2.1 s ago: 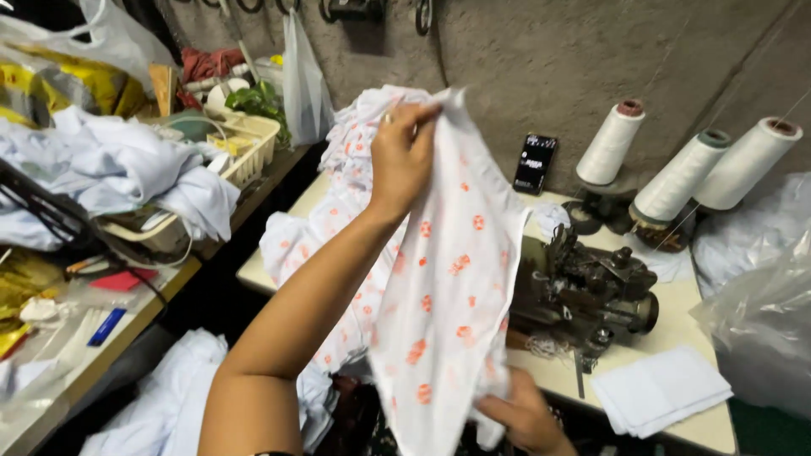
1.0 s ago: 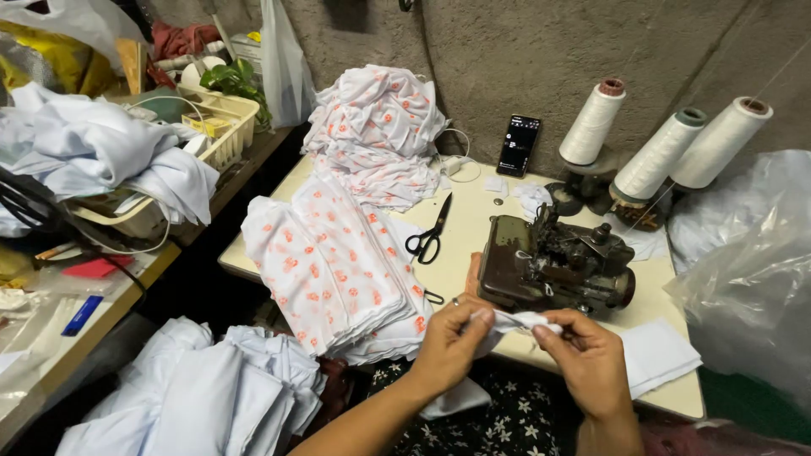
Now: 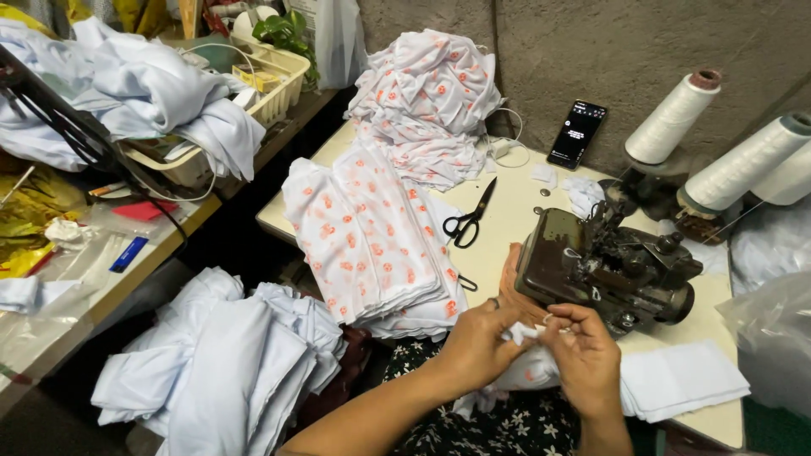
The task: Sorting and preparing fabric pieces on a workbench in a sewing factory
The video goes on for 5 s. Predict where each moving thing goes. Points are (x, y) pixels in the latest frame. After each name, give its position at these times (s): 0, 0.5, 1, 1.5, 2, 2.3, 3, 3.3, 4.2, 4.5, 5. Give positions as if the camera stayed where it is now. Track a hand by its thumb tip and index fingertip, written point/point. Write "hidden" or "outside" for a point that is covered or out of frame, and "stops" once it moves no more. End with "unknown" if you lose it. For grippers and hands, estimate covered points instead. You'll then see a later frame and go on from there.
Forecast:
white fabric piece with orange print: (522, 361) (521, 323) (571, 367) (519, 352) (517, 319) (522, 303) (507, 326) (512, 346) (529, 354) (527, 343) (535, 324)
left hand: (532, 340)/(529, 327) (495, 274)/(486, 269) (528, 371)/(533, 357) (593, 314)/(578, 295) (586, 260)/(599, 253) (570, 235)/(572, 227) (545, 240)/(544, 239) (559, 270)/(568, 265) (560, 299)/(579, 279) (572, 297)/(574, 283) (575, 299)/(581, 284)
right hand: (544, 335)/(549, 313) (604, 310)/(603, 308) (641, 299)/(641, 287) (589, 304)/(589, 293) (522, 327)/(532, 324) (534, 329)/(542, 324) (520, 364)/(531, 347) (507, 385)/(507, 384) (535, 400)/(532, 395) (526, 384)/(523, 385) (536, 352)/(536, 356)

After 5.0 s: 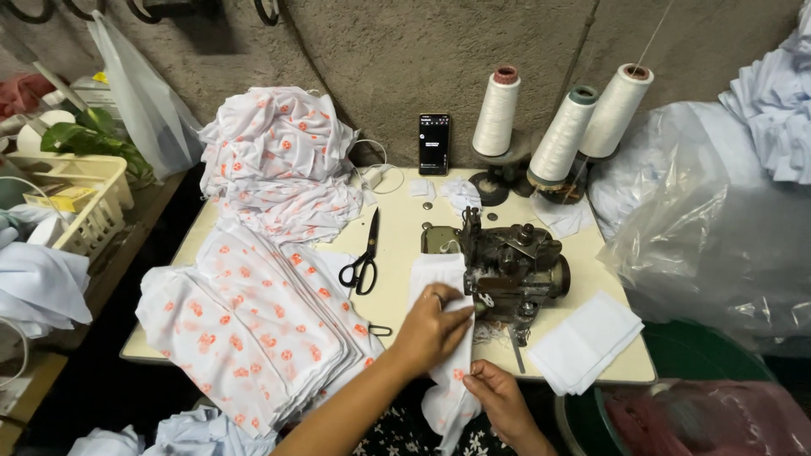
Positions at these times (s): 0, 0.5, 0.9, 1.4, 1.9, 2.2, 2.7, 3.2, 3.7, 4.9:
white fabric piece with orange print: (450, 355) (448, 340) (449, 329) (454, 315) (459, 333) (456, 330) (458, 330) (463, 333) (446, 319) (441, 297)
left hand: (471, 320)/(472, 302) (469, 324)/(471, 301) (471, 312)/(450, 261) (450, 390)/(435, 386) (470, 416)/(463, 417) (509, 445)/(513, 434) (504, 447)/(515, 429) (436, 332)/(435, 330) (424, 307)/(393, 297) (473, 321)/(474, 297)
right hand: (464, 377)/(465, 381) (468, 347)/(464, 350) (477, 335)/(472, 339) (484, 395)/(481, 379) (523, 415)/(530, 415) (522, 437)/(522, 425) (520, 441)/(520, 429) (548, 425)/(568, 395) (492, 418)/(493, 418) (463, 392)/(468, 396)

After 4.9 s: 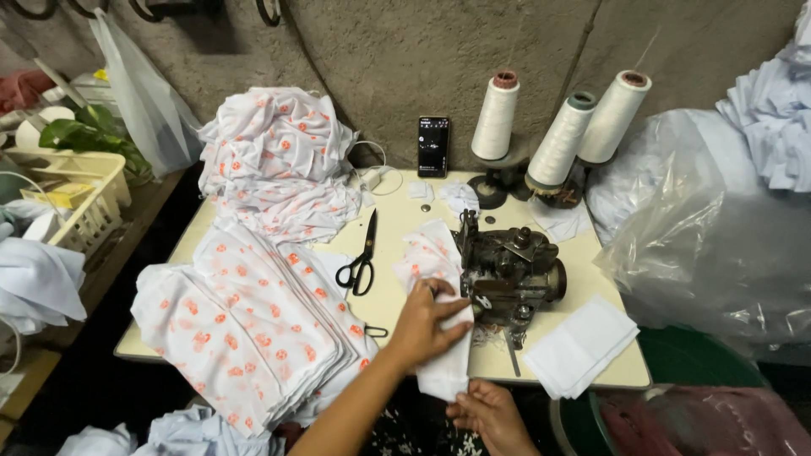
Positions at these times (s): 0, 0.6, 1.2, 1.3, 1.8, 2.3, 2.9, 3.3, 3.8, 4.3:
white fabric piece with orange print: (437, 298) (435, 287) (437, 282) (438, 277) (426, 261) (416, 343) (465, 364) (429, 422) (416, 424) (379, 440)
left hand: (469, 323)/(470, 299) (459, 300)/(461, 294) (440, 231)/(435, 230) (438, 225)/(432, 227) (403, 209)/(404, 205) (393, 363)/(392, 332) (408, 436)/(400, 417) outside unknown
right hand: (458, 393)/(462, 397) (464, 366)/(474, 367) (464, 332)/(464, 318) (468, 328)/(464, 312) (464, 327)/(465, 302) (464, 330)/(456, 325) (498, 320)/(497, 316) (555, 418)/(552, 421) (480, 382)/(438, 386) (444, 426)/(424, 418)

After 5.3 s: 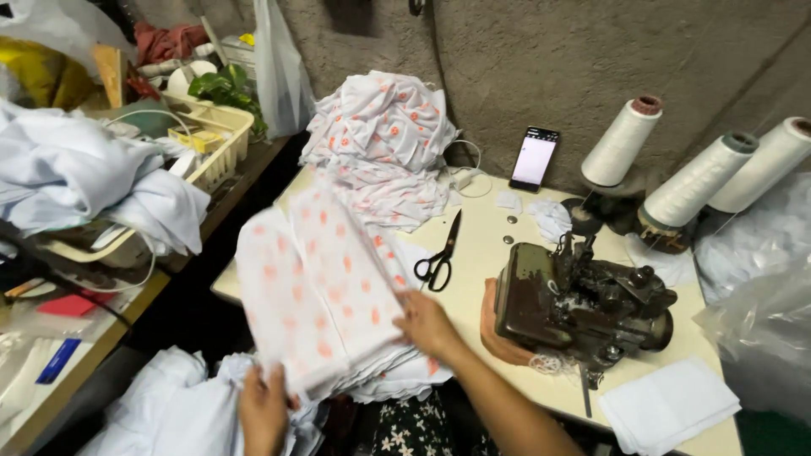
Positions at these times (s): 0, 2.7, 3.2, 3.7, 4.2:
white fabric piece with orange print: (317, 291) (308, 273) stops
white fabric piece with orange print: hidden hidden hidden (385, 192) (403, 194)
left hand: (277, 367)/(278, 376) (524, 172)/(515, 176) (524, 179)/(506, 169) (458, 202)/(463, 190) (412, 188)/(405, 190)

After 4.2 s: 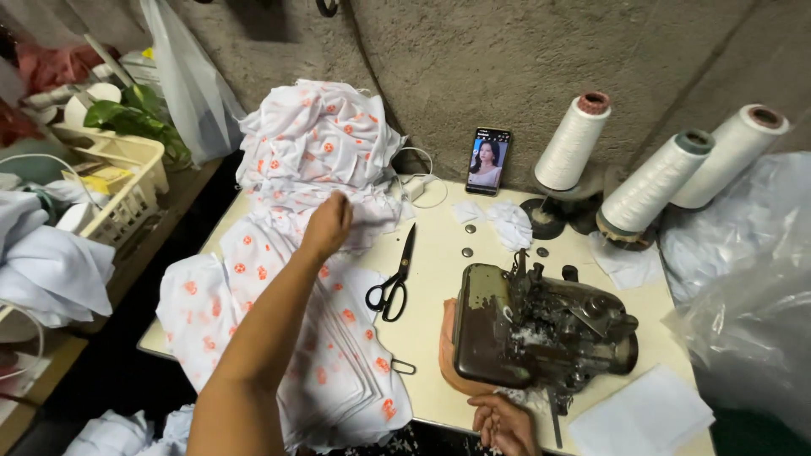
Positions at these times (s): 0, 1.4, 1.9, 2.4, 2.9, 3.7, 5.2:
white fabric piece with orange print: (342, 213) outside outside outside outside (468, 453) (484, 445)
left hand: (350, 205)/(344, 208) outside outside outside outside (482, 380)/(484, 370) (506, 384)/(522, 360)
right hand: (497, 421)/(471, 399) outside (566, 451)/(582, 450) (567, 436)/(588, 413) outside outside outside

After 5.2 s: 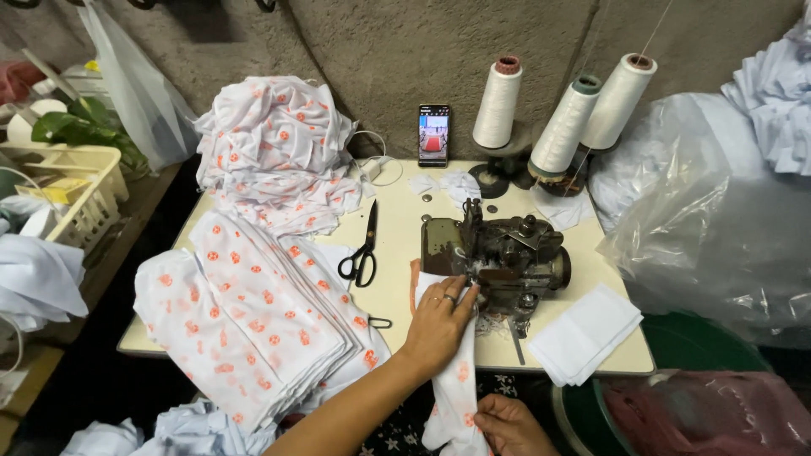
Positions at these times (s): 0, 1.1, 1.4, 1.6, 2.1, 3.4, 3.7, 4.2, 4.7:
white fabric piece with orange print: (454, 367) (446, 331) (447, 320) (446, 310) (450, 302) (465, 324) (456, 326) (459, 323) (470, 324)
left hand: (465, 309)/(474, 286) (473, 313)/(476, 292) (473, 312)/(457, 263) (473, 306)/(448, 238) (486, 386)/(465, 349) (450, 382)/(444, 380) (498, 410)/(501, 399) (518, 434)/(524, 422) (449, 337)/(462, 335)
right hand: (474, 417)/(476, 414) (472, 346)/(474, 346) (475, 333)/(472, 329) (476, 335)/(472, 332) (478, 364)/(470, 352) (532, 384)/(538, 377) (511, 409)/(509, 400) (528, 415)/(516, 399) (551, 398)/(557, 388)

